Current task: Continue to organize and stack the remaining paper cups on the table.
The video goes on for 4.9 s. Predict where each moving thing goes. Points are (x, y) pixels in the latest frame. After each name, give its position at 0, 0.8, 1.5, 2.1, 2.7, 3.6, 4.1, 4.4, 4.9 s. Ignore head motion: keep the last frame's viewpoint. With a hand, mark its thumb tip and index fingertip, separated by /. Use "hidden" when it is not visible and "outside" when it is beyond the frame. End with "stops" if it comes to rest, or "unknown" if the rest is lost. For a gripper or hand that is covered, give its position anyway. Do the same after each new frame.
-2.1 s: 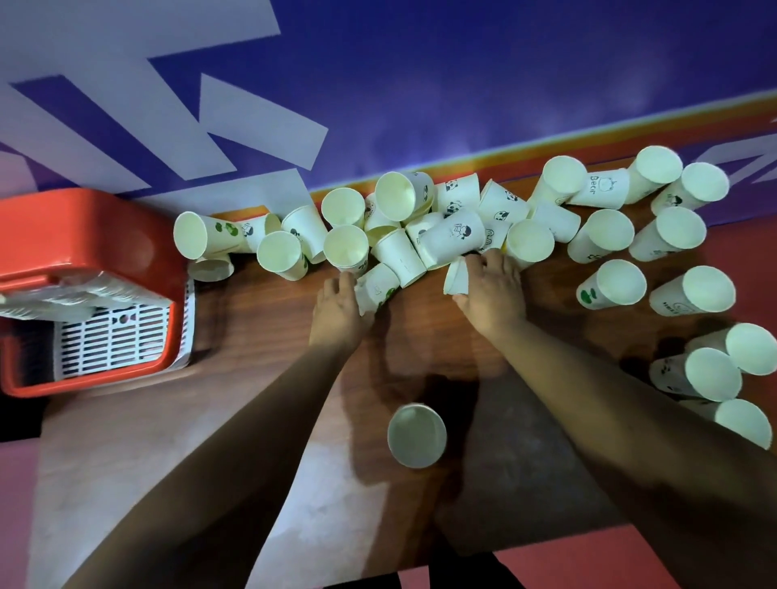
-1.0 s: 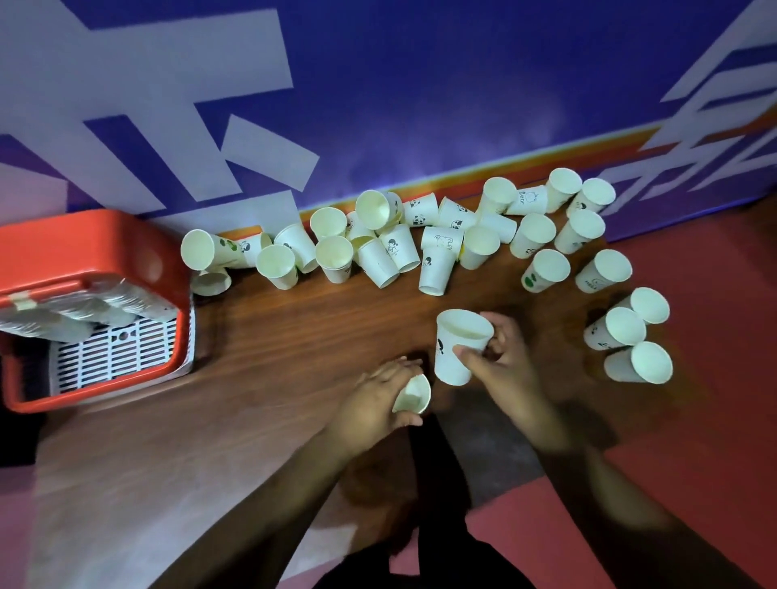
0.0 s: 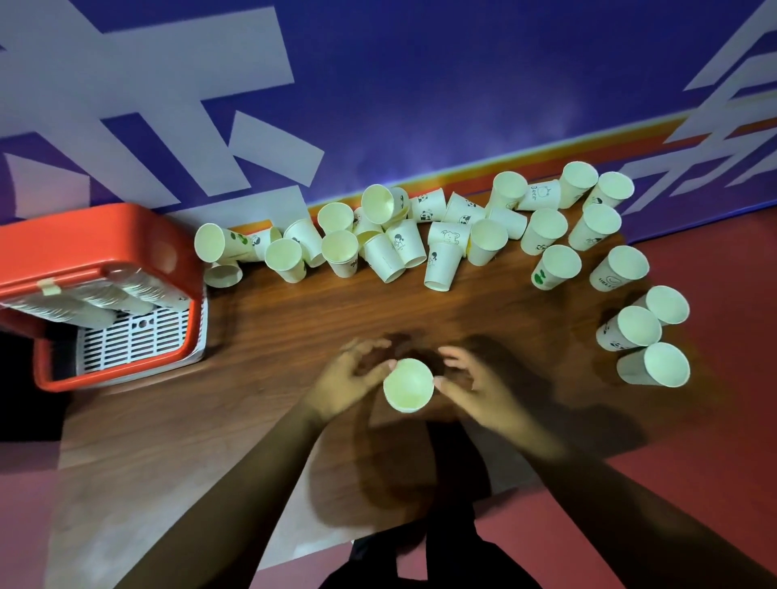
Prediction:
paper cup stack with blue logo: (409, 386) (409, 386) (409, 386) (409, 386) (411, 387) (513, 377) (552, 379) (554, 379) (548, 374)
white paper cup with faint print: (442, 265) (447, 262) (406, 276) (404, 361) (409, 388) hidden hidden hidden hidden
paper cup with yellow print: (486, 240) (486, 240) (486, 246) (481, 308) (439, 361) hidden hidden hidden hidden
white paper cup: (656, 366) (656, 366) (656, 366) (656, 366) (656, 366) (656, 366) (653, 365) (661, 369) (612, 337)
left hand: (397, 364)/(393, 346) (444, 248)/(434, 265) (405, 276)/(396, 268) (409, 393)/(399, 341) (417, 419)/(403, 355) (530, 387)/(518, 348) (580, 383)/(553, 352) (585, 385)/(554, 351) (567, 387)/(553, 344)
right hand: (432, 382)/(436, 352) (462, 265)/(450, 268) (492, 262)/(493, 258) (487, 327)/(497, 323) (438, 387)/(469, 323) (604, 357)/(608, 358) (664, 406)/(667, 401) (688, 387)/(692, 389) (635, 355)/(630, 347)

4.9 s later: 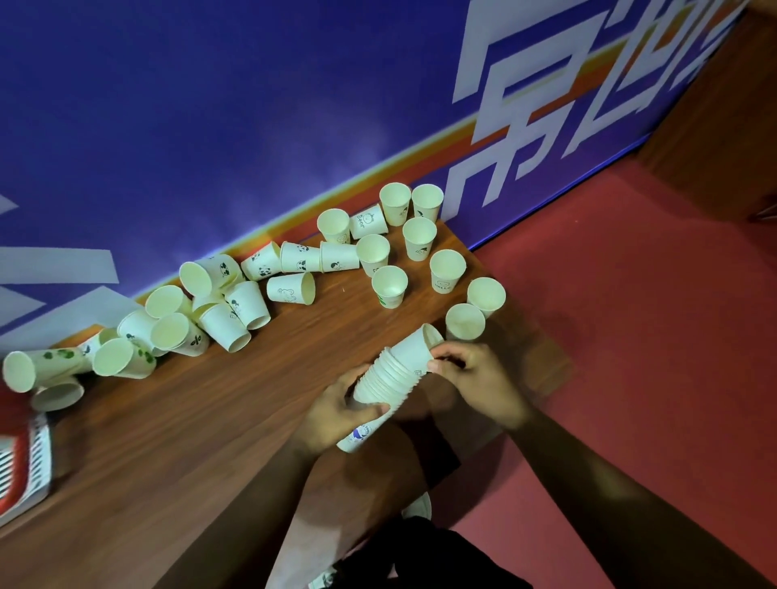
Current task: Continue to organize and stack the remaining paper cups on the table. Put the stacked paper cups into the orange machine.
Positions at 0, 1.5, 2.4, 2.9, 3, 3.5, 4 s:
paper cup stack with blue logo: (378, 400) (233, 454) outside outside outside outside outside
paper cup with dark drawing: (465, 322) (235, 401) hidden hidden hidden hidden hidden
left hand: (386, 410)/(376, 369) (243, 466)/(228, 423) outside outside outside outside outside
right hand: (429, 362)/(427, 355) (245, 409)/(236, 412) outside outside outside outside outside

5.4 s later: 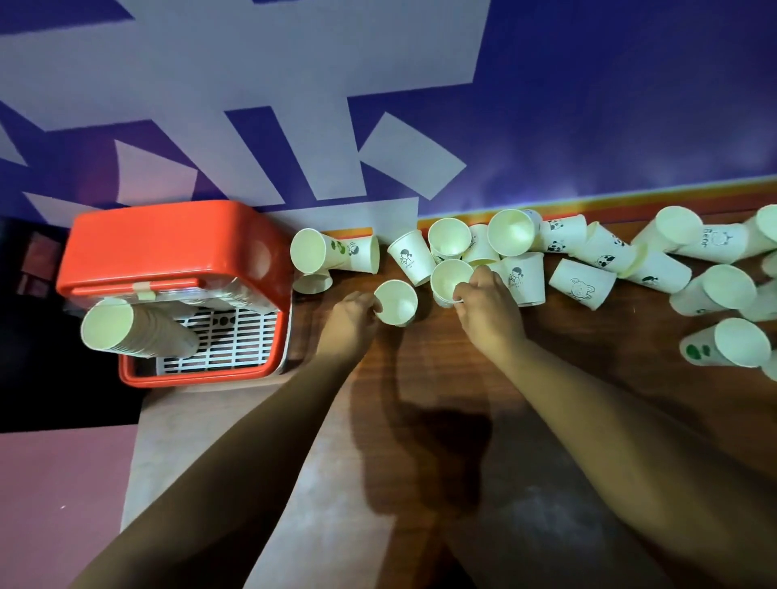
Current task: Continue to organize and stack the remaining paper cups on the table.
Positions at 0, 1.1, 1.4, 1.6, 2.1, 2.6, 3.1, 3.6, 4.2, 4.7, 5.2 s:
paper cup with small green logo: (395, 302) (417, 393) stops
white printed paper cup: (452, 282) (423, 370) hidden hidden hidden hidden hidden hidden hidden hidden hidden
paper cup with green leaf print: (319, 251) (319, 251) (335, 251) (340, 251) (372, 277) (415, 374) hidden hidden hidden hidden hidden
paper cup with black cartoon print: (490, 273) (490, 273) (490, 273) (489, 287) (479, 288) (478, 322) (427, 353) (421, 394) hidden hidden hidden
paper cup with black cartoon print: (524, 278) (524, 278) (524, 278) (524, 278) (524, 278) (524, 278) (524, 278) (524, 278) (506, 282) (458, 316) (418, 382)
paper cup with green leaf print: (312, 282) (312, 282) (312, 282) (312, 282) (312, 282) (312, 282) (312, 282) (312, 282) (316, 262) (328, 271) (341, 301)
left hand: (376, 324)/(376, 313) (335, 311)/(329, 287) (333, 278)/(312, 229) (323, 279)/(319, 233) (367, 298)/(346, 263) (423, 405)/(427, 351) (426, 372)/(417, 320) (415, 429)/(415, 365) (334, 284)/(309, 261) (342, 285)/(332, 260) (348, 302)/(349, 290)
right hand: (465, 307)/(464, 301) (423, 403)/(422, 377) (460, 345)/(484, 321) (482, 312)/(515, 287) (477, 303)/(501, 286) (476, 336)/(504, 311) (433, 389)/(453, 334) (510, 320)/(523, 303) (501, 295)/(532, 276) (457, 329)/(478, 275) (425, 417)/(423, 367)

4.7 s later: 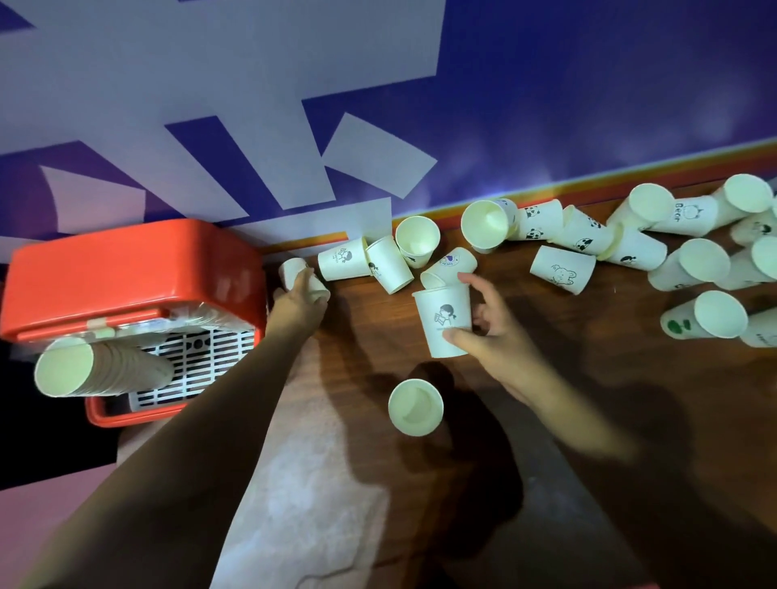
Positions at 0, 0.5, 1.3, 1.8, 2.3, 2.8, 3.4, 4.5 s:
paper cup with small green logo: (415, 407) (415, 407) (415, 407) (415, 407) (415, 407) (415, 407) (415, 407) (375, 440)
paper cup with black cartoon print: (443, 319) (406, 397) (381, 436) hidden hidden hidden hidden hidden
paper cup with green leaf print: (303, 281) (315, 319) (337, 417) (374, 436) hidden hidden hidden hidden
paper cup with blue logo: (449, 267) (449, 267) (449, 267) (449, 267) (439, 283) (445, 305) (364, 445) hidden
paper cup with black cartoon print: (344, 260) (344, 260) (344, 260) (344, 260) (344, 260) (366, 268) (327, 317) (372, 441)
left hand: (320, 294)/(306, 269) (327, 314)/(327, 300) (353, 394)/(324, 354) (391, 452)/(399, 396) (389, 342)/(360, 306) (365, 289)/(347, 255) (336, 324)/(309, 273) (387, 450)/(378, 382)
right hand: (443, 333)/(459, 275) (419, 428)/(412, 376) (386, 462)/(398, 422) (437, 410)/(443, 373) (465, 296)/(444, 253) (440, 330)/(455, 272) (388, 430)/(396, 358) (378, 447)/(392, 392)

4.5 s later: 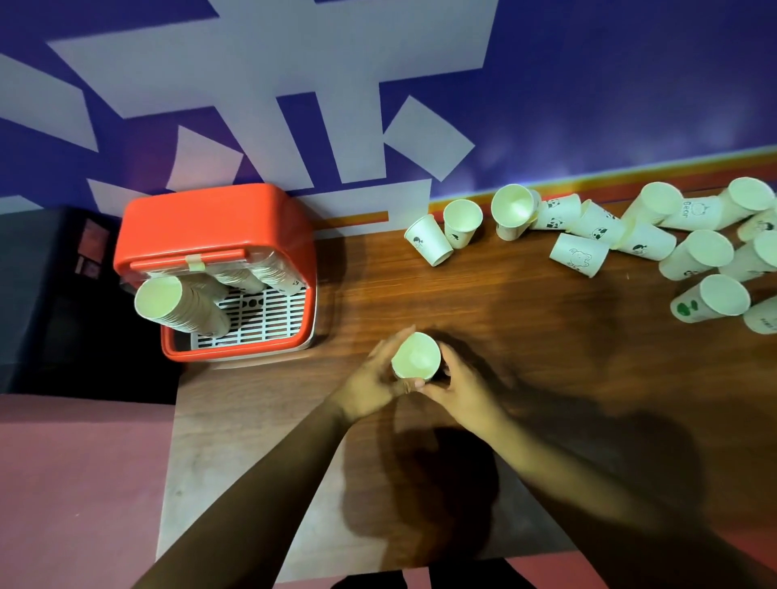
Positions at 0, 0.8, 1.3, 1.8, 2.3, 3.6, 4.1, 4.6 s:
paper cup with small green logo: (415, 362) (371, 330) (362, 331) (373, 314) (382, 303) (426, 306) (442, 305) (459, 309)
paper cup with black cartoon print: (429, 239) (423, 237) (398, 262) (395, 264) (393, 270) hidden hidden hidden
white paper cup with small print: (515, 206) (515, 206) (515, 206) (515, 206) (515, 206) (526, 198) (499, 237) (484, 268)
left hand: (422, 382)/(416, 325) (384, 332)/(363, 286) (373, 331)/(353, 290) (374, 337)/(369, 284) (390, 315)/(374, 264) (432, 327)/(423, 272) (455, 323)/(444, 269) (472, 328)/(459, 273)
right hand: (412, 385)/(425, 342) (426, 254)/(437, 222) (408, 279)/(400, 234) (392, 272)/(405, 229) (419, 246)/(419, 234) (510, 229)/(517, 213) (511, 246)/(507, 252) (525, 249)/(513, 245)

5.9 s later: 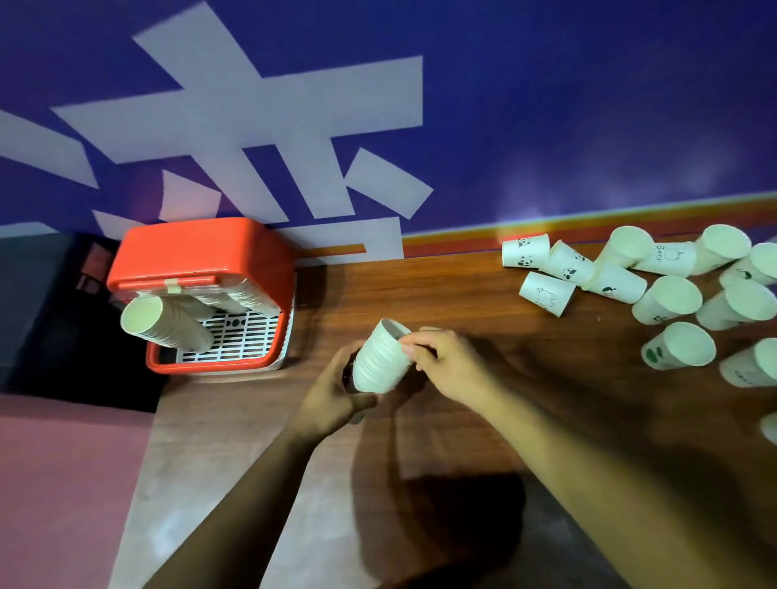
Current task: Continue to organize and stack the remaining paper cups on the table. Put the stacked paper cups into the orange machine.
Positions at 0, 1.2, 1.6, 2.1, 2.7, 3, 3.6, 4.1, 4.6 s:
paper cup with black mark: (770, 426) (770, 426) (770, 426) (770, 426) (770, 426) (770, 426) (770, 426) (770, 426) outside
paper cup with small green logo: (378, 364) (177, 333) (203, 329) (208, 324) (204, 320) (204, 320) (204, 320) hidden hidden
left hand: (375, 404)/(373, 349) (168, 363)/(163, 329) (185, 354)/(193, 330) (189, 359)/(196, 327) (186, 358)/(192, 336) (202, 380)/(207, 366) (436, 390)/(432, 371) (699, 381)/(672, 350) (716, 366)/(682, 311)
right hand: (407, 347)/(399, 349) (181, 363)/(193, 312) (207, 355)/(214, 314) (223, 348)/(227, 310) (217, 343)/(235, 316) (278, 368)/(291, 346) (555, 411)/(568, 388) outside outside

